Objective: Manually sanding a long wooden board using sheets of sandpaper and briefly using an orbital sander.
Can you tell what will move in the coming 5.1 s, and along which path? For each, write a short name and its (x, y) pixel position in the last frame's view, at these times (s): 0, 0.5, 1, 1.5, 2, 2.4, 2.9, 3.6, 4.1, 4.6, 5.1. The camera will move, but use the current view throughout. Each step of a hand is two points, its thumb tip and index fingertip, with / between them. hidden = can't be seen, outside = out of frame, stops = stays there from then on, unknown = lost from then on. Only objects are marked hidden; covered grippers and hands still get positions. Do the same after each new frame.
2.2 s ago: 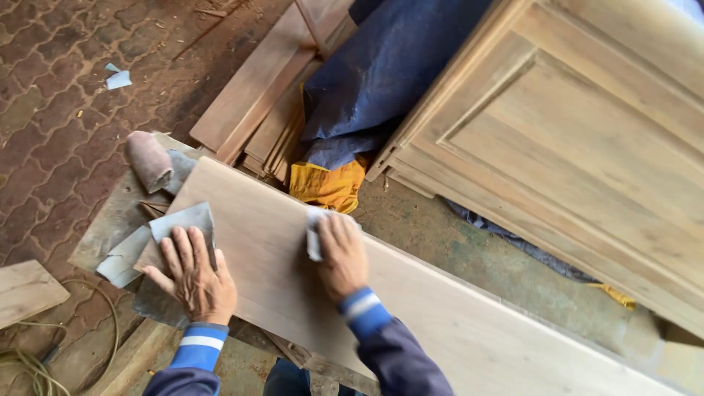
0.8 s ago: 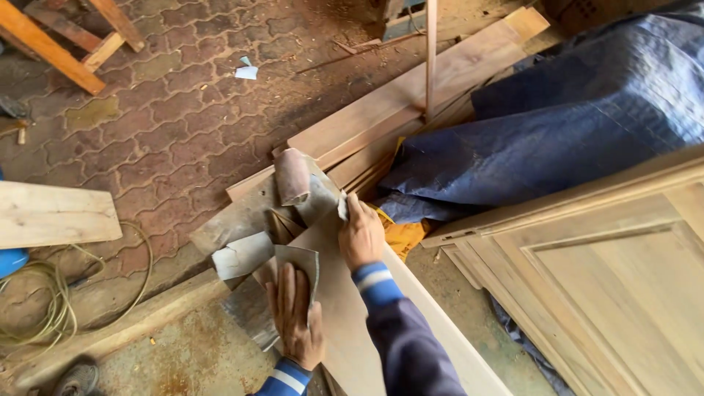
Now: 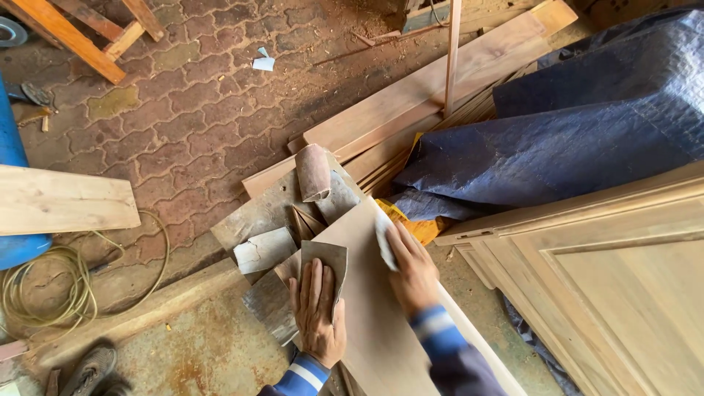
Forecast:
gray sandpaper sheet: (323, 265) (329, 268) (327, 265) (330, 266) (324, 271) (317, 288) (308, 281) (304, 276) (306, 274) (306, 276) (273, 291)
folded blue sandpaper: (386, 241) (384, 232) (442, 336) outside outside (453, 336) (401, 298) (379, 292) (446, 387) (397, 306) (339, 258)
left hand: (338, 298)/(327, 269) (345, 298)/(333, 268) (343, 297)/(332, 265) (345, 297)/(333, 267) (344, 304)/(328, 272) (339, 319)/(317, 283) (327, 312)/(313, 282) (319, 308)/(304, 277) (328, 306)/(312, 275) (321, 307)/(304, 275) (282, 312)/(278, 284)
right hand: (403, 269)/(391, 227) (399, 258)/(389, 222) (445, 347)/(451, 318) outside outside (458, 353)/(457, 323) (395, 317)/(385, 285) (371, 323)/(364, 287) outside/(435, 383) (389, 330)/(383, 303) (327, 286)/(328, 258)

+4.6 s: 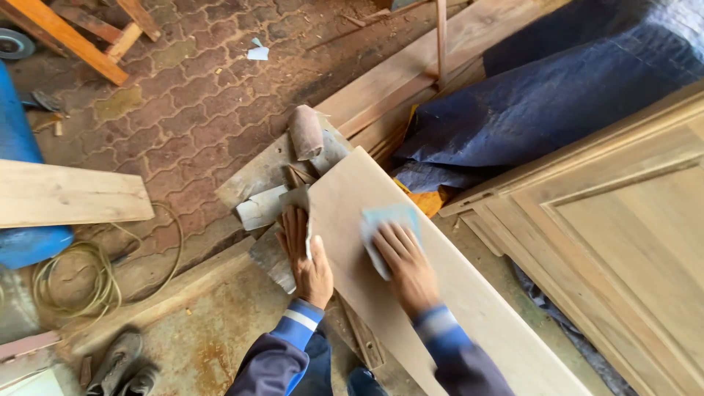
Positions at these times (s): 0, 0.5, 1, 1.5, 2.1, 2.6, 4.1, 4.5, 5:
gray sandpaper sheet: (297, 210) (267, 225) (249, 223) (250, 224) (270, 223) (276, 215) (294, 184) (311, 185) (351, 201)
folded blue sandpaper: (389, 234) (328, 195) (325, 224) (324, 234) (435, 345) (412, 316) (386, 249) (463, 271) outside
left hand: (315, 237)/(296, 212) (277, 239)/(272, 222) (253, 239)/(256, 223) (255, 239)/(251, 217) (282, 233)/(267, 209) (287, 228)/(273, 206) (318, 206)/(302, 182) (338, 212)/(329, 185) (387, 244)/(385, 215)
right hand: (385, 258)/(375, 233) (320, 223)/(318, 197) (322, 251)/(308, 223) (323, 265)/(306, 234) (427, 367)/(421, 350) (410, 344)/(396, 319) (377, 271)/(371, 244) (451, 297)/(451, 267) outside/(568, 386)

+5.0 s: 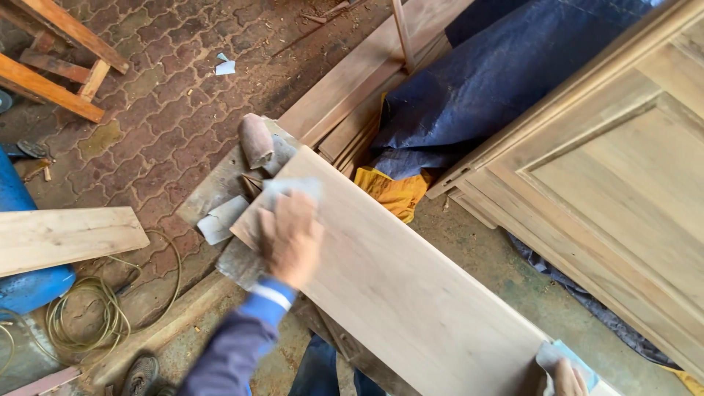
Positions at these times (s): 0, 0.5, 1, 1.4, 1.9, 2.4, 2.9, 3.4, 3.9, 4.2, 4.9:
gray sandpaper sheet: (293, 198) (318, 206) (339, 232) (283, 200) (271, 192) stops
folded blue sandpaper: (565, 367) (570, 384) (547, 370) (402, 272) (376, 241) (351, 222) (335, 211) (337, 224) (344, 244) (426, 316) (481, 360)
left hand: (336, 235)/(329, 206) (335, 232)/(333, 207) (356, 251)/(353, 239) (302, 224)/(294, 195) (294, 218)/(284, 189) stops
right hand: (544, 362)/(548, 350) (546, 382)/(554, 373) (529, 374)/(536, 359) (402, 298)/(391, 262) (376, 265)/(364, 239) (353, 246)/(339, 214) (338, 233)/(324, 204) (333, 244)/(324, 215) (339, 266)/(328, 234) (419, 333)/(417, 308) (473, 386)/(474, 352)

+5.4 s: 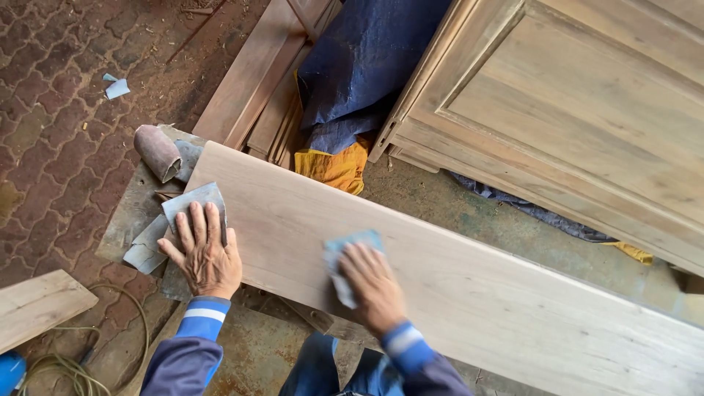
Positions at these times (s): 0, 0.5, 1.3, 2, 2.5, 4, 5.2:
gray sandpaper sheet: (195, 211) (203, 211) (181, 224) (138, 252) (171, 253) (199, 221) (298, 205)
folded blue sandpaper: (352, 260) (355, 263) (271, 243) (269, 238) (217, 208) (203, 160) (492, 273)
left hand: (233, 233)/(211, 205) (238, 230)/(218, 205) (193, 240)/(178, 217) (165, 261)/(130, 248) (202, 257)/(175, 251) (241, 230)/(211, 213) (323, 235)/(314, 204)
right hand: (353, 285)/(342, 251) (355, 289)/(340, 257) (274, 268)/(252, 241) (277, 261)/(252, 238) (225, 234)/(200, 209) (227, 171)/(205, 151) (487, 305)/(491, 264)

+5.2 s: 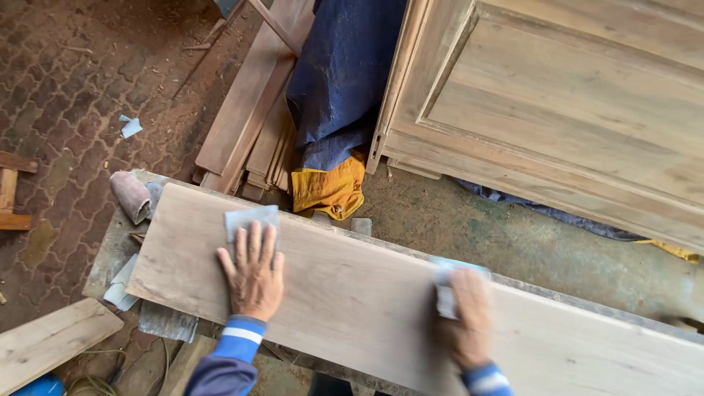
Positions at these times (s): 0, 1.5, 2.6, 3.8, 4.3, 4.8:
gray sandpaper sheet: (252, 228) (253, 229) (242, 224) (189, 271) stops
folded blue sandpaper: (458, 285) (413, 274) (566, 319) (313, 238) (181, 204) (402, 258)
left hand: (280, 255)/(268, 225) (281, 258)/(269, 228) (268, 254)/(259, 224) (222, 286)/(203, 263) stops
right hand: (455, 319)/(454, 275) (429, 286)/(414, 253) (550, 330)/(559, 307) (331, 254)/(309, 231) (199, 213)/(179, 195) (409, 279)/(392, 261)

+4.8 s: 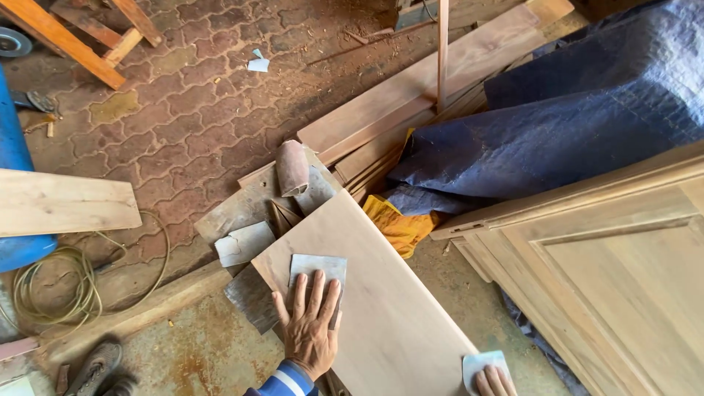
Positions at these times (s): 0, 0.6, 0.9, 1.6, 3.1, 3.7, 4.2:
folded blue sandpaper: (485, 371) (451, 339) (459, 346) (406, 308) (409, 285) (497, 392) (412, 289)
right hand: (479, 393)/(475, 369) (458, 366)/(453, 333) (461, 374)/(457, 339) (399, 330)/(395, 300) (412, 305)/(410, 279) outside/(500, 390) (410, 315)/(414, 283)

